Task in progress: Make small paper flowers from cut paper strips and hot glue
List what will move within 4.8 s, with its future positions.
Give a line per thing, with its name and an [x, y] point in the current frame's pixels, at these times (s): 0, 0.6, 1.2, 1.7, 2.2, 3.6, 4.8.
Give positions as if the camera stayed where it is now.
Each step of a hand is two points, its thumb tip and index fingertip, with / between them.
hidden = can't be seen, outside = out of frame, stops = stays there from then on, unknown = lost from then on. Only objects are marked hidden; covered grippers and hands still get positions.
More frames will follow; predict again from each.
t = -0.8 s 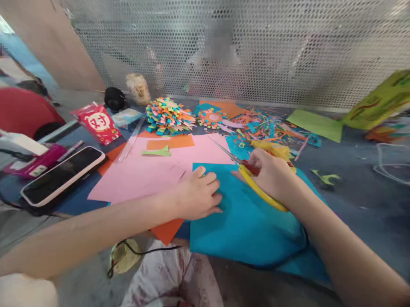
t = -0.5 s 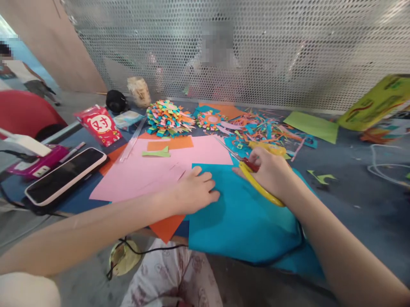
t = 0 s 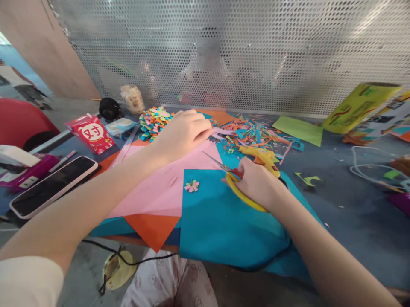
yellow hot glue gun: [264, 157] [264, 157] [262, 155] [262, 154] [280, 141] [249, 137] [240, 150]
left hand: [212, 132]/[205, 139] [197, 131]/[202, 113] [153, 180]/[158, 170] unknown
right hand: [226, 177]/[238, 173] [231, 182]/[237, 176] [260, 158]/[276, 154] [253, 157]/[269, 156] [270, 145]/[291, 147] [237, 157]/[261, 146] [230, 168]/[248, 153]

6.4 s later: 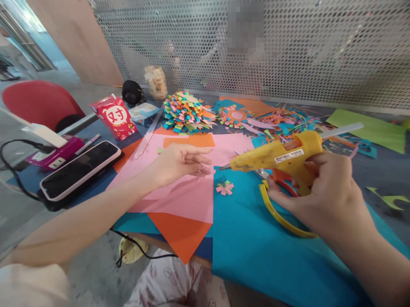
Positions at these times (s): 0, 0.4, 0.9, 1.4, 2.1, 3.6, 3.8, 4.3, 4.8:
yellow hot glue gun: [286, 155] [287, 160] [291, 158] [291, 158] [290, 157] [303, 164] stops
small multicolored paper flower: [224, 187] [224, 187] [224, 187] [224, 187] [224, 187] [224, 187] [224, 187] [232, 181] [242, 173]
short pink paper strip: [215, 170] [210, 168] [212, 169] [213, 168] [213, 167] [214, 166] [214, 167] [212, 162] [213, 161]
left hand: [206, 168]/[211, 152] [207, 166]/[209, 151] [208, 169]/[212, 159] [208, 169]/[212, 158] [209, 170]/[212, 160] [212, 169]/[208, 148] [214, 170]/[211, 153] [210, 163]/[207, 152] [210, 163]/[210, 146]
right hand: [266, 178]/[299, 166] [266, 180]/[300, 177] [270, 178]/[305, 178] [271, 178]/[297, 176] [271, 177]/[300, 179] [224, 192]/[228, 175] [226, 192]/[224, 184] [230, 185]/[224, 188] [249, 169]/[245, 178]

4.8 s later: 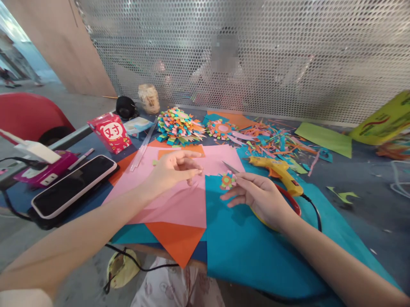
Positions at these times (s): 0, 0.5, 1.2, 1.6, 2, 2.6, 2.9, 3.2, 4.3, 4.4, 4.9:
small multicolored paper flower: [228, 181] [226, 185] [225, 196] [223, 199] stops
short pink paper strip: [204, 171] [206, 174] [215, 185] [215, 189] [216, 193] [216, 193] [216, 195] [216, 195] [217, 192] [219, 194] [219, 196]
left hand: [201, 173]/[201, 158] [203, 173]/[202, 161] [209, 184]/[212, 169] [212, 190]/[213, 177] [213, 189]/[215, 175] [215, 191]/[217, 178] [214, 192]/[217, 179] [214, 193]/[217, 179] [215, 184]/[218, 177] [218, 188]/[221, 179] [221, 190]/[221, 182]
right hand: [233, 177]/[231, 185] [226, 190]/[228, 188] [225, 200]/[223, 196] [223, 205]/[222, 200] [224, 202]/[226, 198] [224, 205]/[226, 200] [225, 207]/[225, 200] [222, 203]/[224, 201] [224, 203]/[228, 200] [223, 203]/[228, 200] [227, 205]/[226, 202]

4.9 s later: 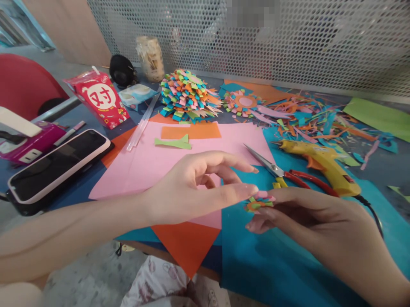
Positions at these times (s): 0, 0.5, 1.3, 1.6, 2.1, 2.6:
small multicolored paper flower: [260, 202] [260, 203] [264, 204] [265, 225] [254, 194] [258, 195]
short pink paper strip: [249, 196] [247, 197] [252, 211] [250, 242] [249, 213] [254, 211]
left hand: [256, 189]/[251, 174] [254, 187]/[256, 179] [245, 173]/[243, 170] [261, 222]/[262, 197] [251, 198]/[251, 180] [255, 196]/[251, 184]
right hand: [259, 209]/[258, 206] [259, 211]/[261, 209] [276, 201]/[261, 202] [279, 218]/[259, 239] [257, 205]/[254, 177] [252, 199]/[254, 177]

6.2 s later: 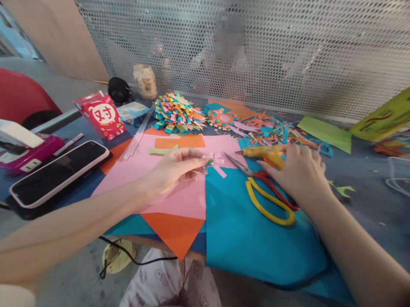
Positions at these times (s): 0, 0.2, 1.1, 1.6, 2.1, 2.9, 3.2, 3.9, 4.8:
small multicolored paper flower: [213, 161] [216, 167] [228, 182] [231, 185] [229, 185] [230, 184] stops
short pink paper strip: [220, 171] [224, 179] [228, 192] [229, 193] [228, 193] [235, 204] [234, 204] [236, 206] [240, 209]
left hand: [209, 160]/[205, 158] [215, 165]/[210, 164] [220, 180]/[221, 178] [221, 186]/[223, 184] [220, 185]/[222, 183] [220, 183]/[222, 182] [221, 184]/[222, 182] [223, 187]/[224, 183] [224, 183]/[223, 179]
right hand: [263, 160]/[279, 151] [238, 177]/[241, 178] [230, 194]/[235, 201] [227, 193]/[238, 203] [231, 194]/[235, 199] [234, 191]/[235, 203] [233, 191]/[236, 202] [235, 195]/[233, 199] [238, 194]/[239, 208]

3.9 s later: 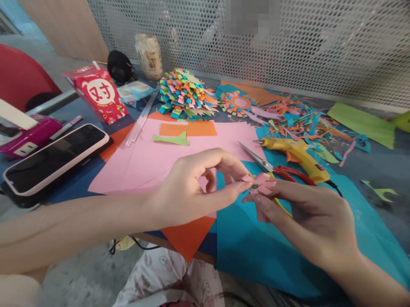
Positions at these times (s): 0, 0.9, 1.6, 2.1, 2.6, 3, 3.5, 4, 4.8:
small multicolored paper flower: [259, 185] [258, 183] [255, 204] [261, 205] [262, 212] [262, 211] [261, 210] [252, 194] [247, 196]
right hand: [258, 196]/[257, 202] [263, 196]/[264, 214] [263, 214]/[251, 214] [284, 223]/[260, 205] [292, 244]/[259, 221] [297, 241]/[259, 222] [292, 240]/[259, 220] [252, 197]/[262, 203] [244, 202]/[255, 207]

